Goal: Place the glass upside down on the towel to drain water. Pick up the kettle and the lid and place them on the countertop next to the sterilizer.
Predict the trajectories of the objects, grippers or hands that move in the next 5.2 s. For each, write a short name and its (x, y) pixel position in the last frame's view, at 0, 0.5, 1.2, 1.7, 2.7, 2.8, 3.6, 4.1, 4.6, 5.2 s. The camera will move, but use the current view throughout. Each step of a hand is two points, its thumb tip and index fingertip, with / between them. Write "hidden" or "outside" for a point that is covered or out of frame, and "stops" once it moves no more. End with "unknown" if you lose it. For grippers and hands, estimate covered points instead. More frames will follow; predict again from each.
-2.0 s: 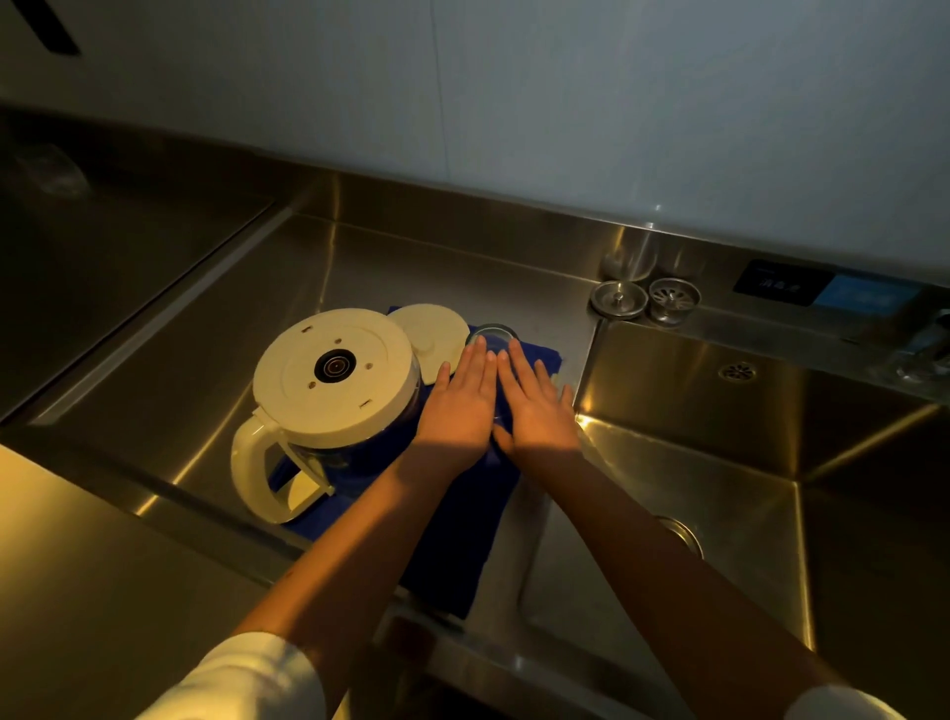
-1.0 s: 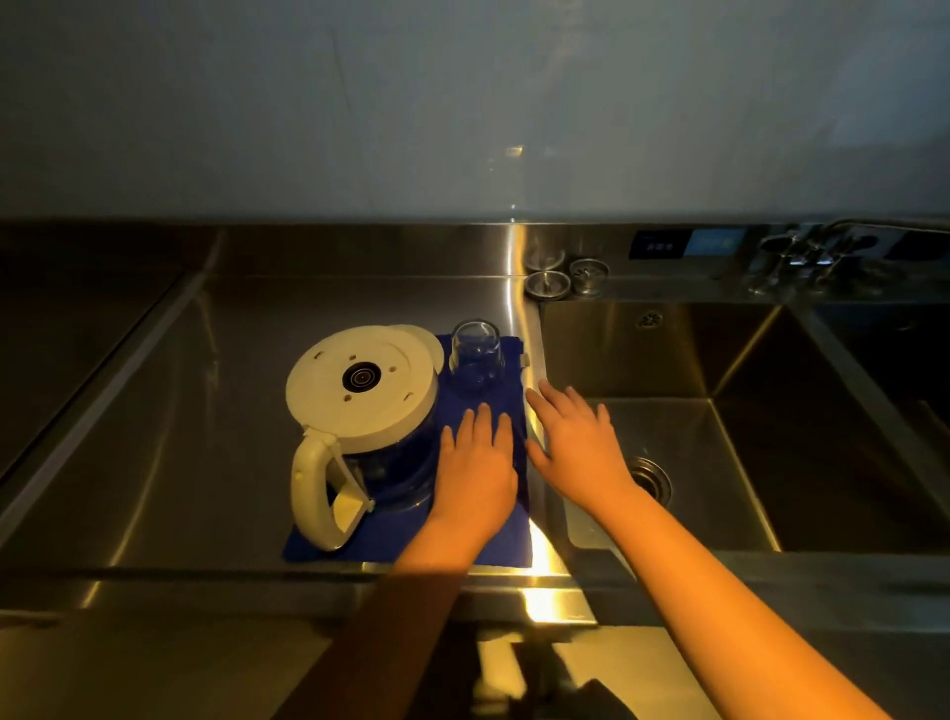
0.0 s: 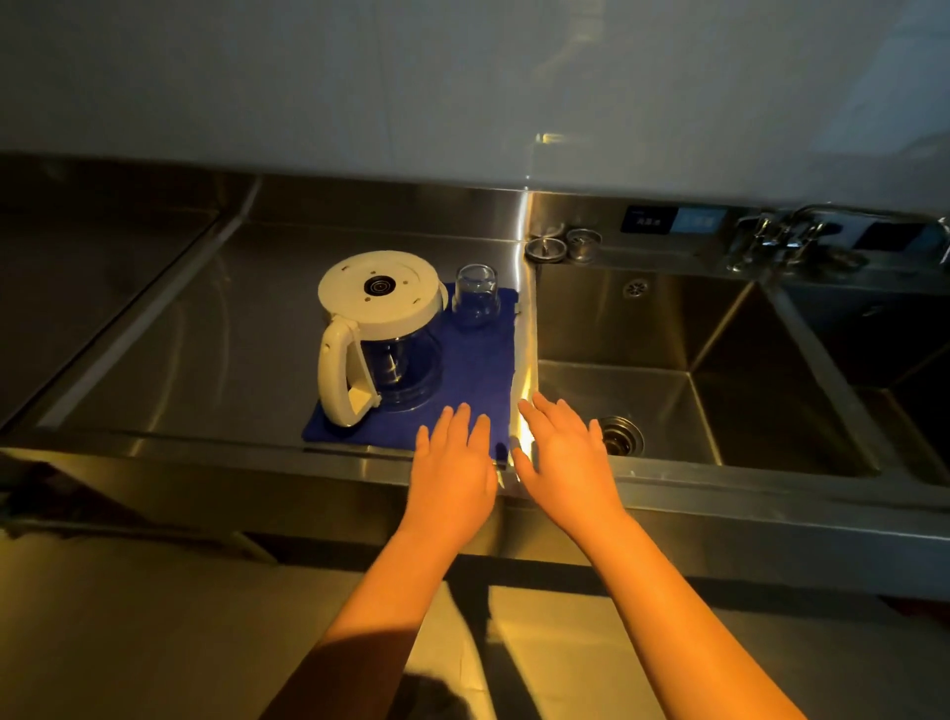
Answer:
left hand: (487, 447)/(482, 394) (424, 485)/(419, 426) (216, 475)/(237, 416) (245, 369)/(262, 323) (232, 313)/(262, 276) (237, 310)/(266, 274) (261, 308)/(292, 278) stops
right hand: (514, 439)/(519, 389) (458, 483)/(470, 428) (238, 479)/(271, 416) (246, 375)/(272, 323) (227, 323)/(266, 287) (229, 322)/(267, 286) (257, 318)/(295, 289) (260, 321)/(298, 289) stops

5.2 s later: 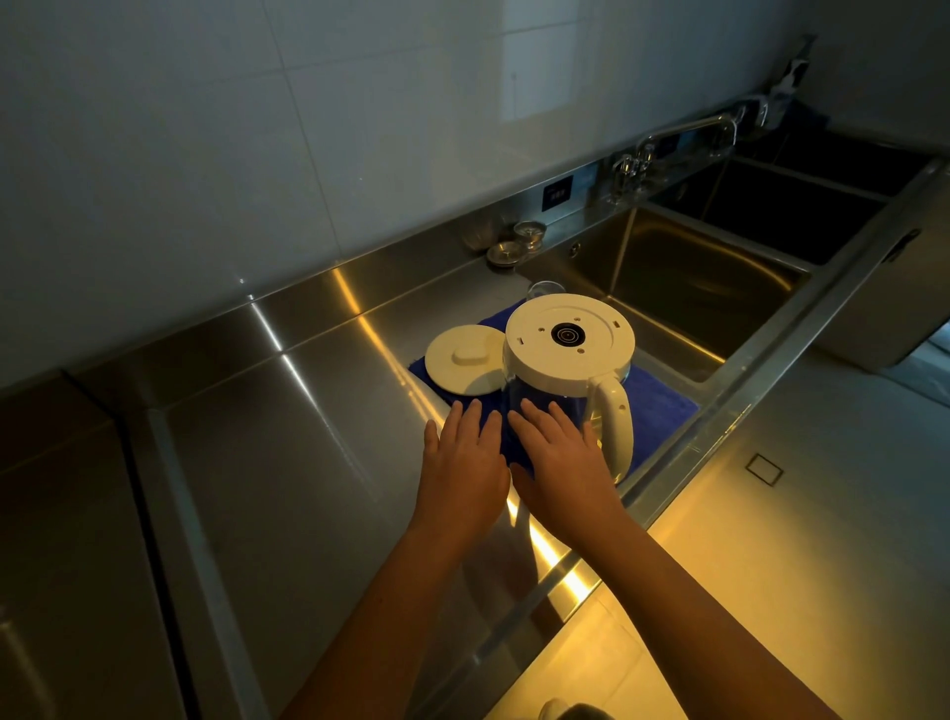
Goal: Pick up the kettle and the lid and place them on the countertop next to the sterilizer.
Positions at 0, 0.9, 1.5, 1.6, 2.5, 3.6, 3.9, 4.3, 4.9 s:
round cream kettle lid: (468, 359) (468, 359) (468, 359) (468, 359) (468, 359) (474, 358) (460, 360) (415, 378) (359, 480)
left hand: (501, 442)/(491, 392) (526, 444)/(519, 395) (462, 431)/(454, 382) (452, 427)/(447, 378) (442, 375)/(438, 339) (478, 363)/(474, 338) (463, 376)/(459, 350) (414, 384)/(415, 356) (355, 503)/(356, 466)
right hand: (505, 455)/(507, 397) (571, 472)/(556, 419) (495, 445)/(485, 395) (478, 442)/(468, 391) (439, 381)/(446, 344) (446, 409)/(465, 409) (448, 394)/(461, 359) (425, 406)/(428, 361) (368, 508)/(367, 454)

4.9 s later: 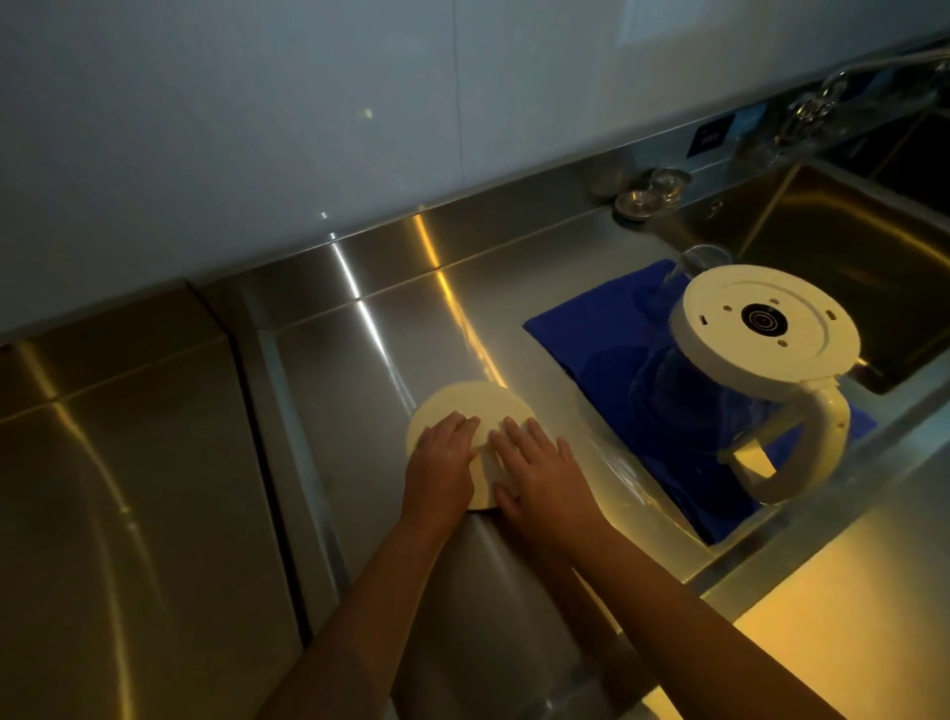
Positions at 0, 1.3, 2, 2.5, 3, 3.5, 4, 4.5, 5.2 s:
glass kettle with cream handle and base: (735, 368) (735, 368) (735, 368) (735, 368) (735, 368) (749, 354) (773, 346) (770, 373) (762, 402)
round cream kettle lid: (473, 442) (436, 485) stops
left hand: (467, 465)/(471, 426) (532, 505)/(527, 468) (698, 484)/(689, 430) (756, 498)/(736, 445) (767, 496)/(744, 443) (774, 486)/(747, 433) (762, 470)/(739, 416) (756, 453)/(762, 404) (765, 438)/(775, 379)
right hand: (489, 477)/(490, 418) (537, 494)/(536, 425) (730, 484)/(697, 416) (793, 499)/(744, 450) (821, 478)/(770, 461) (816, 446)/(776, 457) (815, 409)/(793, 390) (799, 417)/(830, 372) (796, 453)/(800, 389)

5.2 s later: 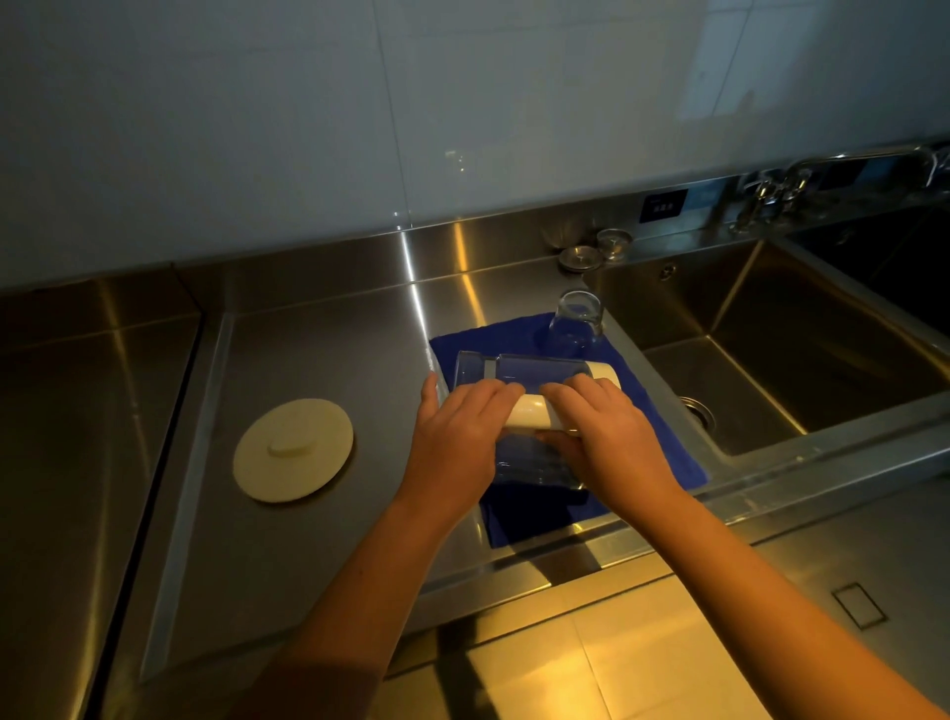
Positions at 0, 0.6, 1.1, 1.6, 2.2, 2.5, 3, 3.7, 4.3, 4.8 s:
glass kettle with cream handle and base: (531, 416) (547, 409) (536, 401) (435, 386) (405, 365) (399, 359) (380, 357) stops
left hand: (509, 440)/(510, 387) (524, 416)/(515, 353) (518, 396)/(511, 349) (447, 387)/(455, 345) (403, 371)/(424, 352) (388, 363)/(407, 351) (354, 370)/(372, 363) (351, 371)/(370, 350) (339, 396)/(347, 350) (329, 419)/(339, 390)
right hand: (541, 461)/(544, 403) (562, 408)/(564, 362) (580, 403)/(586, 361) (494, 417)/(505, 370) (419, 420)/(443, 369) (405, 417)/(429, 368) (354, 421)/(382, 380) (346, 421)/(391, 357) (342, 418)/(372, 340) (333, 427)/(350, 364)

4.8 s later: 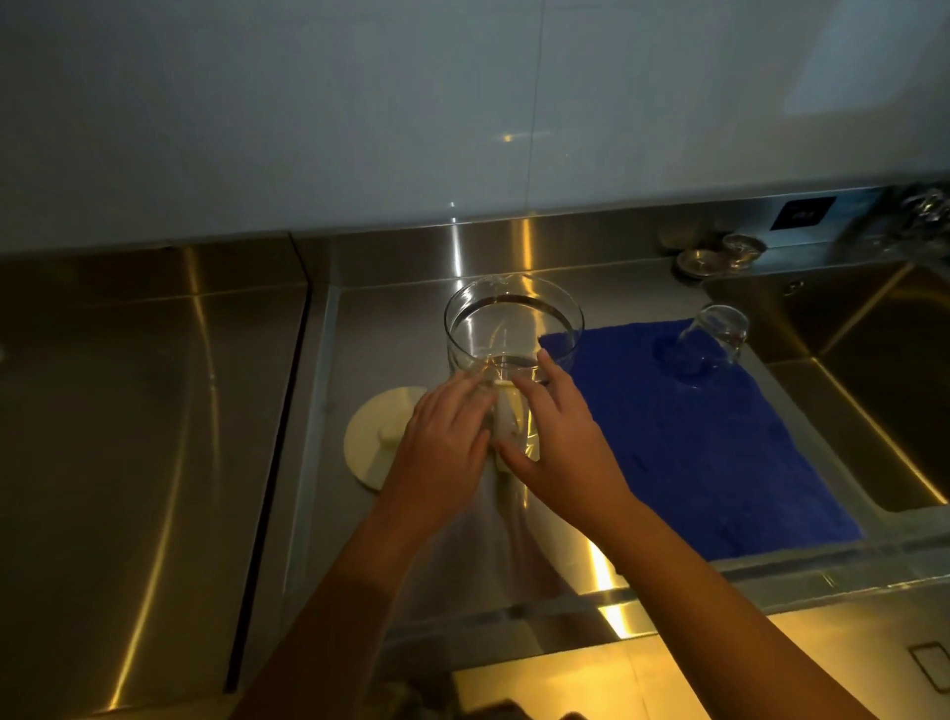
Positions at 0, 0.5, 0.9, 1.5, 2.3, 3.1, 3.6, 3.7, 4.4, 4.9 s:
glass kettle with cream handle and base: (511, 353) (511, 353) (511, 353) (511, 358) (509, 354) (473, 365) (444, 373) (434, 374) (94, 566) outside
round cream kettle lid: (393, 438) (393, 438) (393, 438) (393, 438) (401, 437) (357, 446) (308, 497) (300, 515) outside outside
left hand: (485, 426)/(488, 393) (454, 480)/(457, 445) (403, 501)/(423, 441) (411, 455)/(423, 409) (398, 485)/(412, 435) (378, 455)/(393, 403) (335, 502)/(339, 439) (323, 516)/(327, 452) outside outside
right hand: (488, 434)/(507, 368) (478, 464)/(501, 397) (470, 452)/(521, 397) (488, 413)/(498, 408) (498, 380)/(481, 419) (472, 408)/(458, 449) (454, 411)/(441, 464) (449, 414)/(440, 468) (113, 635)/(144, 714) outside

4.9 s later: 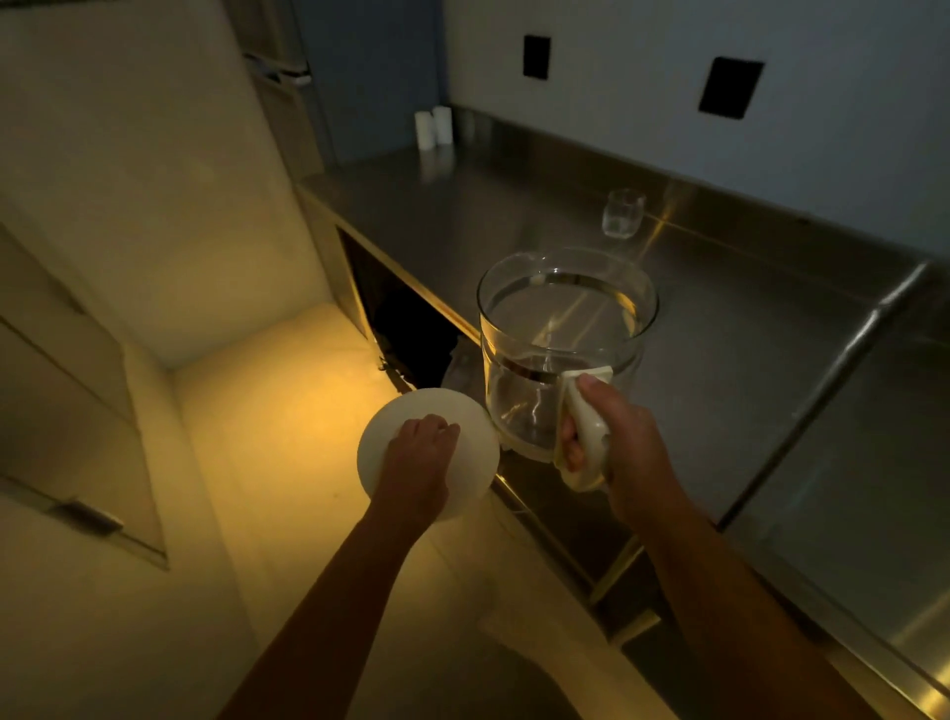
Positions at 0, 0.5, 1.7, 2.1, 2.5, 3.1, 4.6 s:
glass kettle with cream handle and base: (563, 353) (425, 304) (331, 149) (297, 125) (318, 115) (354, 95) (354, 106)
round cream kettle lid: (427, 453) (346, 415) (289, 233) (264, 206) (281, 182) (326, 163) (328, 171)
left hand: (447, 461)/(453, 406) (363, 426)/(367, 379) (307, 250)/(308, 218) (281, 224)/(285, 196) (295, 197)/(299, 174) (336, 176)/(344, 158) (328, 188)/(342, 176)
right hand: (578, 380)/(560, 418) (444, 322)/(438, 360) (343, 165)/(337, 182) (309, 140)/(303, 159) (326, 126)/(321, 142) (364, 109)/(357, 115) (360, 120)/(352, 130)

